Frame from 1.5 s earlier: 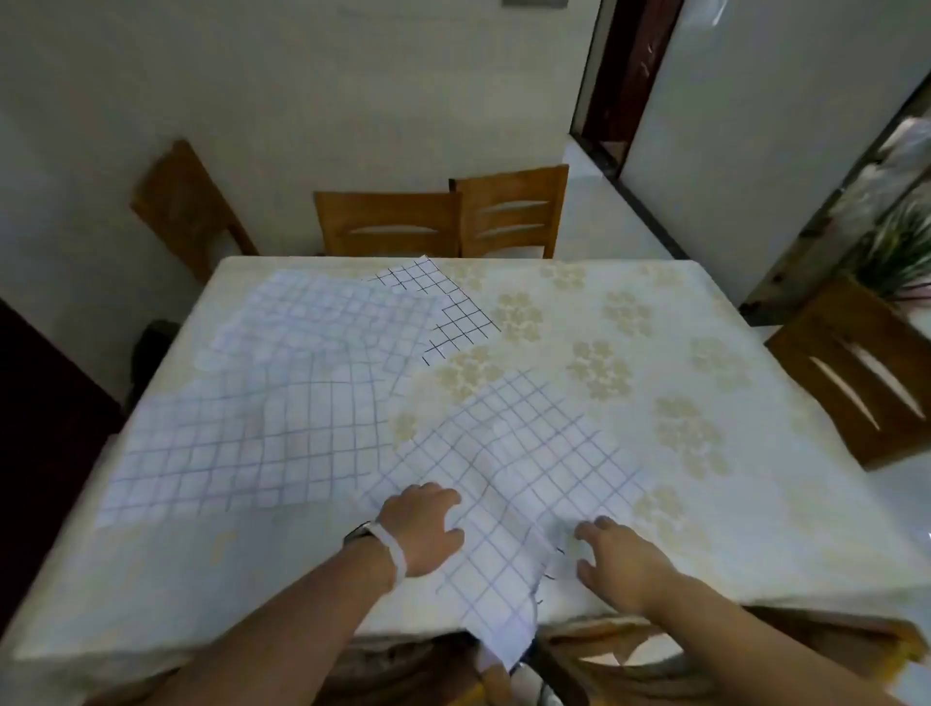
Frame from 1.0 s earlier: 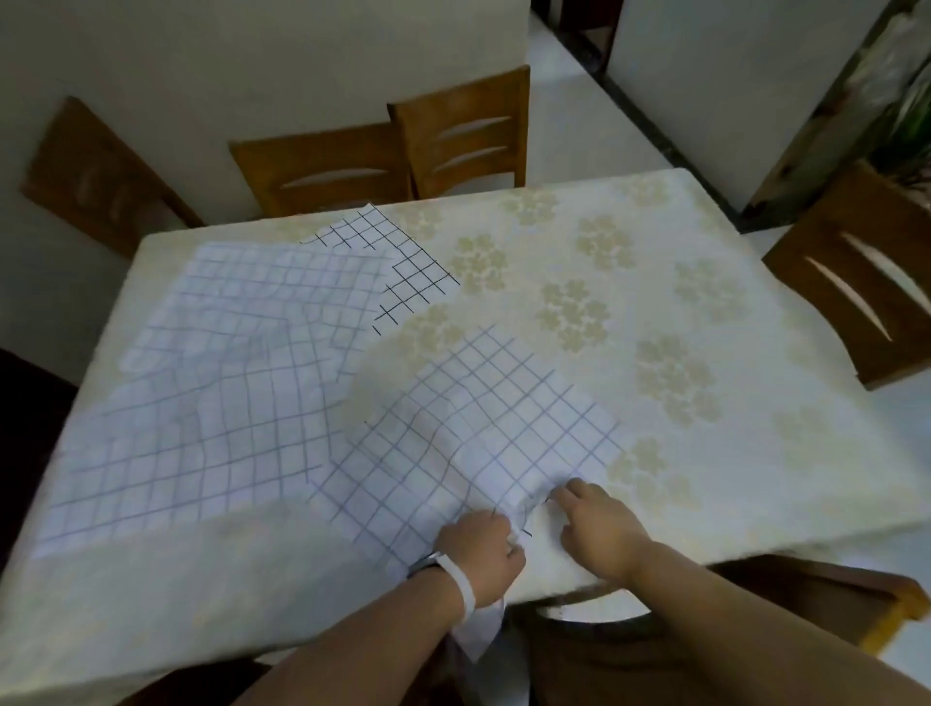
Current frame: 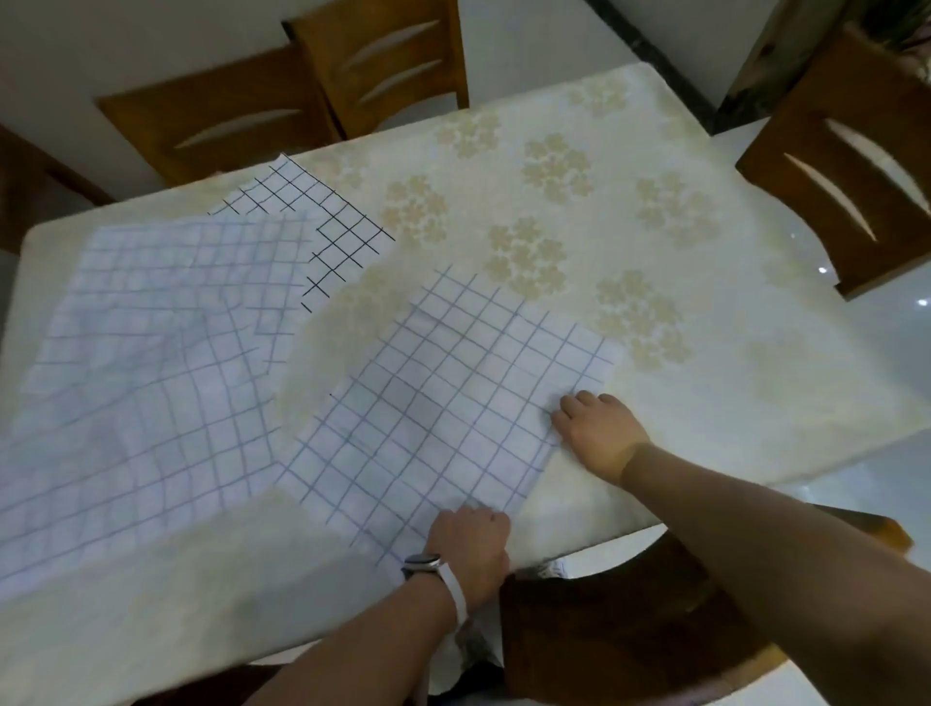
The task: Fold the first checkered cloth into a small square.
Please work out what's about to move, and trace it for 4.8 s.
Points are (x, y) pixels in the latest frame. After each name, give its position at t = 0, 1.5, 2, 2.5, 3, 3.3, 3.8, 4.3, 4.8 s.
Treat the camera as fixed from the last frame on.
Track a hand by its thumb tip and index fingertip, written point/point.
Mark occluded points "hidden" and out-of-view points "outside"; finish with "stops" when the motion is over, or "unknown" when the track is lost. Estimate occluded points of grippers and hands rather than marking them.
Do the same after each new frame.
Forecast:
white checkered cloth: (451, 415) (480, 416) (476, 415) (446, 434) (436, 455) (420, 460) (409, 471) (421, 489) (425, 491)
left hand: (499, 541)/(495, 526) (529, 312)/(532, 299) (513, 294)/(512, 299) (439, 324)/(443, 321) (352, 448)/(363, 439) (330, 488)/(339, 484) (312, 522)/(334, 513) (394, 399)/(416, 386) (416, 376)/(409, 382)
right hand: (604, 459)/(584, 436) (575, 338)/(595, 311) (585, 319)/(584, 323) (557, 385)/(561, 371) (476, 527)/(470, 510) (457, 584)/(447, 562) (422, 595)/(440, 584) (481, 455)/(488, 443) (484, 421)/(493, 410)

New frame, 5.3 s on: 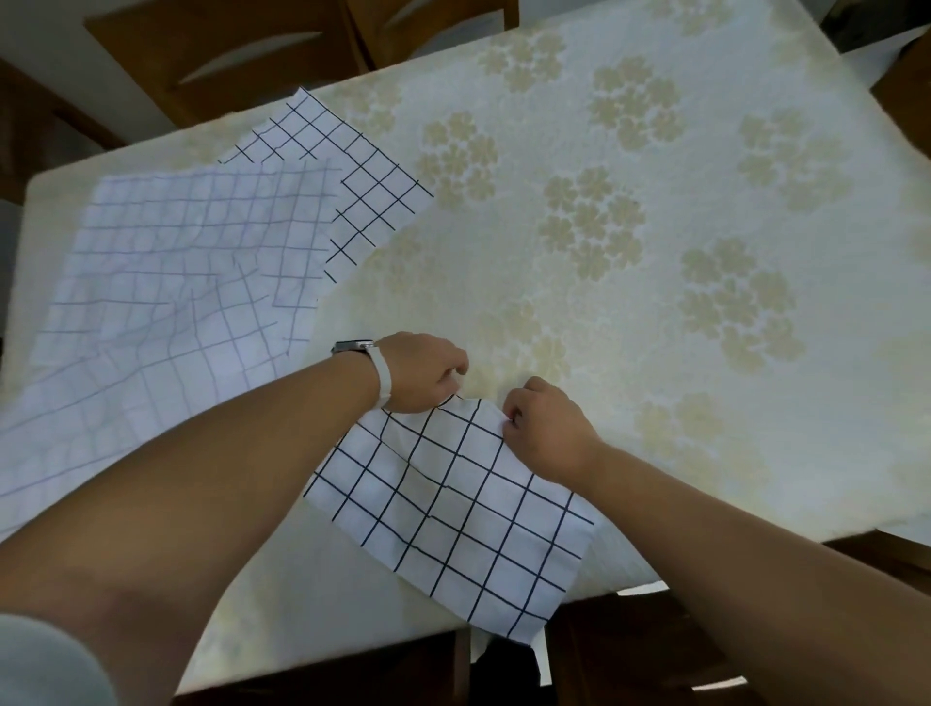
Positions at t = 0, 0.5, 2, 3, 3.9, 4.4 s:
white checkered cloth: (454, 502) (467, 504) (506, 455) (503, 467) (498, 485) (433, 495)
left hand: (459, 377)/(457, 379) (454, 394)/(445, 406) (433, 320)/(433, 329) (372, 421)/(360, 410) (360, 426)/(360, 427) (327, 419)/(328, 431)
right hand: (506, 422)/(510, 423) (523, 414)/(522, 419) (612, 399)/(621, 410) (442, 385)/(420, 363) (400, 392)/(378, 386) (441, 360)/(434, 359)

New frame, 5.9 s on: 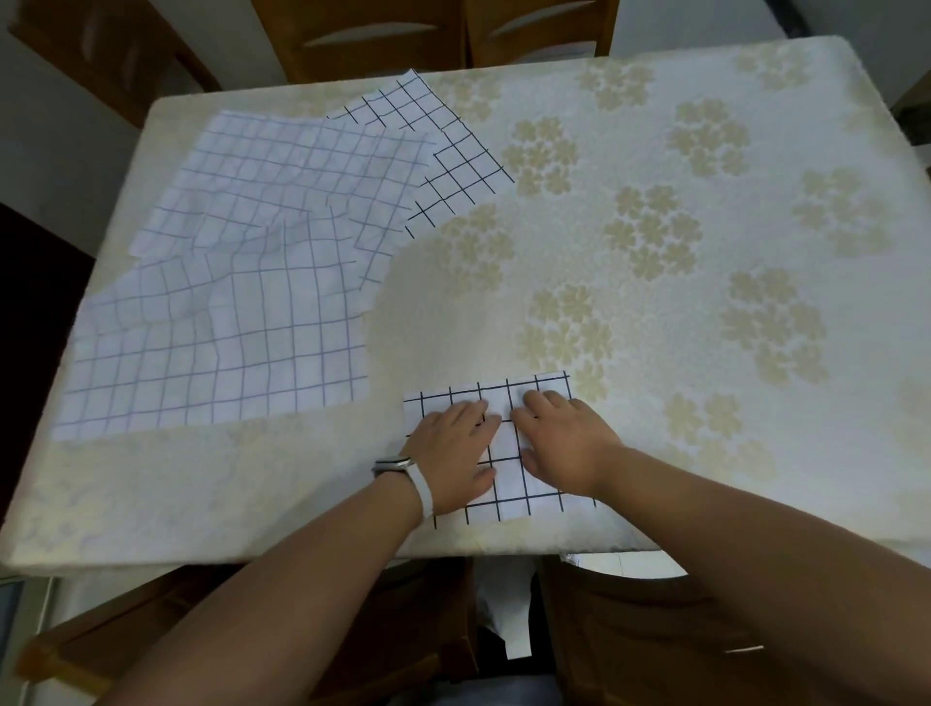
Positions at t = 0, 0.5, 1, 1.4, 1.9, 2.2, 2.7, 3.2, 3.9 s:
white checkered cloth: (503, 448) (506, 459) (501, 470) (495, 466) (549, 446) (588, 442) (582, 448) (572, 461) (557, 473)
left hand: (494, 465)/(496, 411) (515, 420)/(511, 407) (553, 404)/(579, 401) (552, 396)/(561, 402) (571, 359)/(570, 361) (579, 357)/(550, 363) (558, 350)/(562, 350) (502, 391)/(518, 389) (471, 468)/(484, 470)
right hand: (529, 454)/(522, 419) (548, 470)/(549, 446) (573, 483)/(589, 446) (565, 465)/(577, 452) (642, 418)/(638, 417) (680, 401)/(668, 392) (672, 425)/(664, 416) (629, 469)/(629, 462) (604, 542)/(597, 526)

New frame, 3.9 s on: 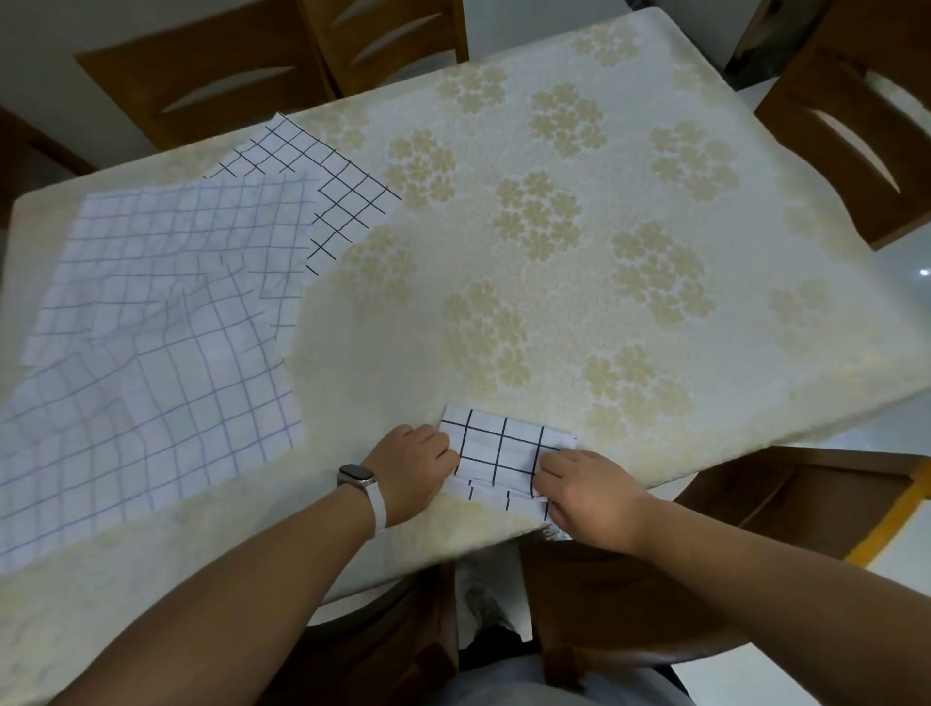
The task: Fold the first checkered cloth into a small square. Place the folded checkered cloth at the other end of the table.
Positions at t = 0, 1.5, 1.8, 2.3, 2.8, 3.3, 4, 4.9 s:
white checkered cloth: (500, 460) (504, 463) (503, 459) (484, 462) (498, 482) (698, 514) outside outside
left hand: (420, 479)/(432, 478) (477, 428)/(466, 423) (451, 431)/(446, 436) (426, 461)/(427, 451) (429, 473)/(437, 459) (611, 494)/(615, 471) outside outside
right hand: (557, 510)/(547, 498) (540, 442)/(543, 442) (533, 437)/(538, 439) (522, 447)/(513, 437) (555, 496)/(537, 471) (780, 537)/(769, 518) outside outside

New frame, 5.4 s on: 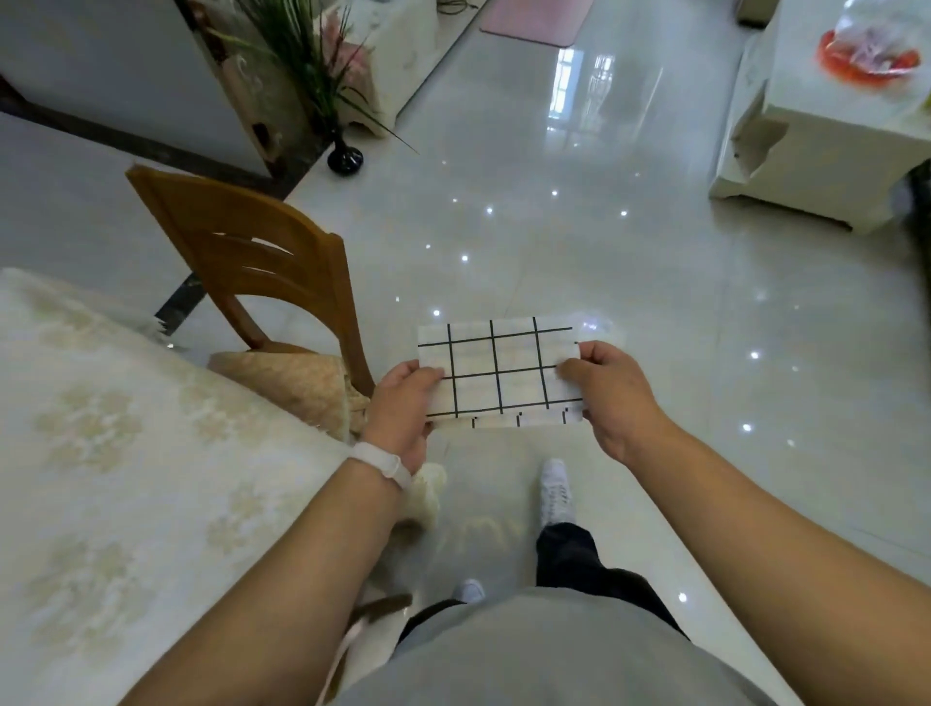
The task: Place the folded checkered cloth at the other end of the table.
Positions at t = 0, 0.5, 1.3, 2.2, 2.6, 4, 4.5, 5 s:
white checkered cloth: (499, 371) (538, 230) (439, 105) (322, 48) (267, 43) (8, 173) outside outside
left hand: (443, 371)/(441, 360) (502, 214)/(498, 207) (392, 82)/(390, 71) (283, 14)/(281, 14) (230, 10)/(221, 2) outside outside outside
right hand: (560, 368)/(558, 361) (604, 207)/(600, 198) (471, 70)/(467, 68) (350, 2)/outside outside outside outside outside

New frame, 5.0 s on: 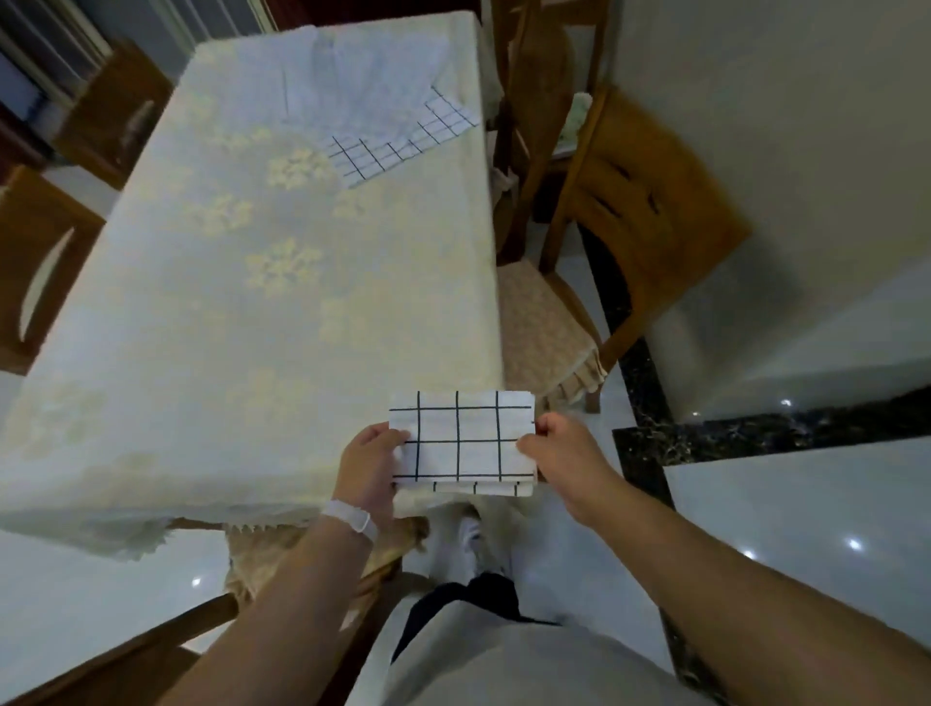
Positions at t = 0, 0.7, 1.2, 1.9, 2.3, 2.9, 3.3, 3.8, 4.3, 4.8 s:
white checkered cloth: (463, 441) (436, 407) (439, 412) (429, 404) (423, 398) (423, 398) (423, 398) hidden hidden hidden
left hand: (406, 434)/(406, 429) (370, 394)/(369, 392) (378, 401)/(375, 382) (396, 430)/(388, 401) (367, 491)/(345, 466) outside outside outside outside outside
right hand: (517, 444)/(515, 441) (471, 398)/(473, 394) (470, 401)/(473, 378) (448, 421)/(435, 393) (421, 447)/(405, 427) outside/(159, 675) outside outside outside outside

